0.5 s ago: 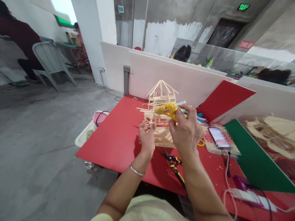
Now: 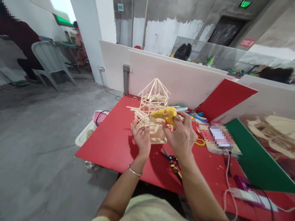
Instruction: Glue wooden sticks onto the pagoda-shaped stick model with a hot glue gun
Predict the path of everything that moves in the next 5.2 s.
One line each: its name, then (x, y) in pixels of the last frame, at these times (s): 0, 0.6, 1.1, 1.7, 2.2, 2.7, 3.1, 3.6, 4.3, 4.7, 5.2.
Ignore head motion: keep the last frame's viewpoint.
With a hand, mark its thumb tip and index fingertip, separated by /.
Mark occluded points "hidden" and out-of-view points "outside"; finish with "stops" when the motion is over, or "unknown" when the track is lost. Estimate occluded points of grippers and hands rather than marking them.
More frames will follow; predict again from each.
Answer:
pagoda-shaped wooden stick model: (153, 112) (148, 122) (149, 123) (149, 120) (145, 116) (146, 115) (148, 116) (148, 116) (147, 116) (146, 114) (145, 114)
yellow hot glue gun: (166, 115) (179, 129) (180, 137) (192, 133) (180, 123) (178, 123) (178, 123) (175, 125) (178, 124) (184, 120) (173, 118)
left hand: (149, 126)/(143, 124) (146, 141)/(145, 143) (135, 130)/(132, 125) (139, 123)/(134, 129) (134, 122)/(135, 126) (136, 122)/(136, 126) (136, 122)/(137, 126) (135, 123)/(137, 127) (134, 123)/(136, 127) (134, 125)/(135, 130) (136, 125)/(137, 130)
right hand: (169, 122)/(172, 115) (173, 135)/(180, 136) (174, 144)/(184, 149) (183, 137)/(193, 140) (180, 130)/(187, 125) (181, 130)/(184, 124) (182, 130)/(184, 124) (181, 132)/(181, 125) (183, 131)/(184, 125) (182, 127)/(189, 122) (177, 125)/(181, 117)

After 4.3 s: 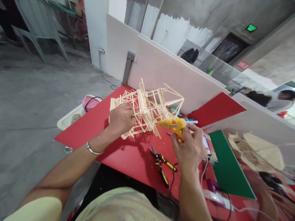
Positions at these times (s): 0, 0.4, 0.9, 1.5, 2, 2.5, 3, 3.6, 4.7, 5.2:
pagoda-shaped wooden stick model: (145, 110) (144, 109) (143, 108) (144, 110) (145, 109) (155, 109) (155, 110) (143, 106) hidden (154, 113)
yellow hot glue gun: (175, 125) (183, 122) (173, 118) (168, 118) (171, 119) (174, 116) (172, 120) (201, 141) (184, 153) (184, 153)
left hand: (130, 115)/(131, 120) (129, 117)/(130, 123) (131, 118)/(131, 123) (130, 119)/(131, 124) (131, 119)/(131, 124) (142, 118)/(139, 128) (144, 120)/(140, 130) (132, 117)/(129, 126) unknown
right hand: (178, 133)/(180, 127) (179, 129)/(187, 125) (176, 126)/(182, 118) (175, 126)/(176, 117) (178, 125)/(180, 118) (181, 126)/(185, 117) (178, 128)/(181, 121) (191, 149)/(198, 150) (168, 135)/(171, 131) (168, 132)/(166, 130)

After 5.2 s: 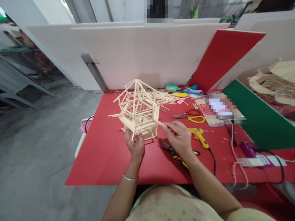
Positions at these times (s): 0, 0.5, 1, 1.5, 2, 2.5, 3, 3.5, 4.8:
pagoda-shaped wooden stick model: (139, 112) (139, 112) (140, 112) (139, 113) (139, 112) (140, 112) (142, 112) (145, 113) (140, 113)
yellow hot glue gun: (198, 135) (198, 135) (198, 135) (198, 135) (198, 135) (198, 135) (197, 133) (196, 134) (213, 137)
right hand: (165, 127)/(163, 124) (165, 127)/(163, 124) (159, 127)/(160, 120) (159, 123)/(158, 121) (159, 123)/(157, 122) (163, 126)/(165, 116) (206, 136)/(203, 131) (201, 142)/(201, 136) (223, 147)/(215, 146)

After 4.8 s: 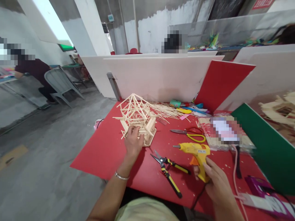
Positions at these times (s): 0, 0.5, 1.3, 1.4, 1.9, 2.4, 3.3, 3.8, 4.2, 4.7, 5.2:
pagoda-shaped wooden stick model: (137, 120) (135, 121) (136, 121) (136, 121) (135, 122) (134, 124) (135, 121) (134, 121) (134, 121) (133, 121) (131, 123)
yellow hot glue gun: (197, 153) (182, 149) (178, 140) (179, 140) (179, 140) (174, 138) (156, 133) (152, 131) (148, 131) (149, 132) (154, 131)
left hand: (141, 133)/(140, 127) (138, 139)/(138, 129) (137, 134)/(141, 131) (137, 133)/(141, 130) (136, 141)/(138, 142) (133, 146)/(135, 146) (133, 131)/(134, 136) (132, 131)/(134, 135) (134, 131)/(136, 134) (134, 131)/(137, 134) (138, 152)/(139, 151)
right hand: (201, 164)/(198, 163) (183, 158)/(184, 159) (178, 151)/(179, 153) (178, 151)/(180, 154) (178, 151)/(179, 150) (172, 148)/(176, 151) (159, 142)/(161, 143) (155, 140)/(158, 133) (152, 139)/(156, 133) (153, 140)/(156, 134) (157, 140)/(159, 134)

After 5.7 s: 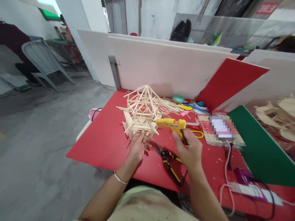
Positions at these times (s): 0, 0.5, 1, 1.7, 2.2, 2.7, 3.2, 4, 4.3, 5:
pagoda-shaped wooden stick model: (143, 114) (140, 111) (129, 113) (121, 115) (120, 115) (119, 116) (116, 116) stops
yellow hot glue gun: (174, 125) (176, 122) (156, 116) (145, 119) (145, 119) (144, 119) (142, 120) stops
left hand: (146, 131)/(145, 134) (138, 123)/(141, 131) (128, 126)/(134, 134) (126, 130)/(129, 137) (127, 132)/(129, 137) (125, 135)/(129, 138) stops
right hand: (175, 134)/(176, 134) (177, 130)/(176, 133) (161, 124)/(162, 120) (150, 126)/(153, 123) (150, 127)/(152, 124) (149, 128)/(151, 127) (144, 128)/(150, 128) (146, 129)/(151, 132) stops

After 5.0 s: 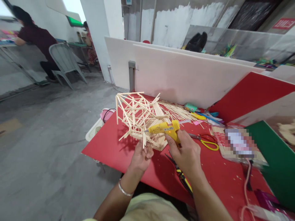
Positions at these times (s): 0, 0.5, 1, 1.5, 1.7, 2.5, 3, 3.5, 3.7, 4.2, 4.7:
pagoda-shaped wooden stick model: (140, 120) (140, 120) (140, 120) (140, 120) (140, 120) (140, 120) (148, 120) (147, 116) (149, 116) (148, 115) (146, 115)
yellow hot glue gun: (167, 128) (166, 129) (167, 129) (167, 129) (168, 129) (171, 131) (213, 154) (197, 150) stops
left hand: (144, 137)/(146, 143) (144, 137)/(146, 143) (143, 138)/(146, 142) (142, 139)/(145, 143) (143, 139)/(146, 144) (144, 138)/(146, 143) (150, 140)/(149, 144) (154, 132)/(153, 136) (157, 130)/(155, 136) (155, 140)/(149, 136) (158, 129)/(164, 134)
right hand: (168, 136)/(172, 139) (167, 136)/(172, 141) (168, 138)/(174, 142) (168, 137)/(173, 141) (168, 137)/(173, 141) (173, 138)/(177, 143) (211, 159)/(214, 161) (199, 151)/(201, 151) (189, 148)/(187, 143) (163, 133)/(164, 128) (162, 130)/(162, 127)

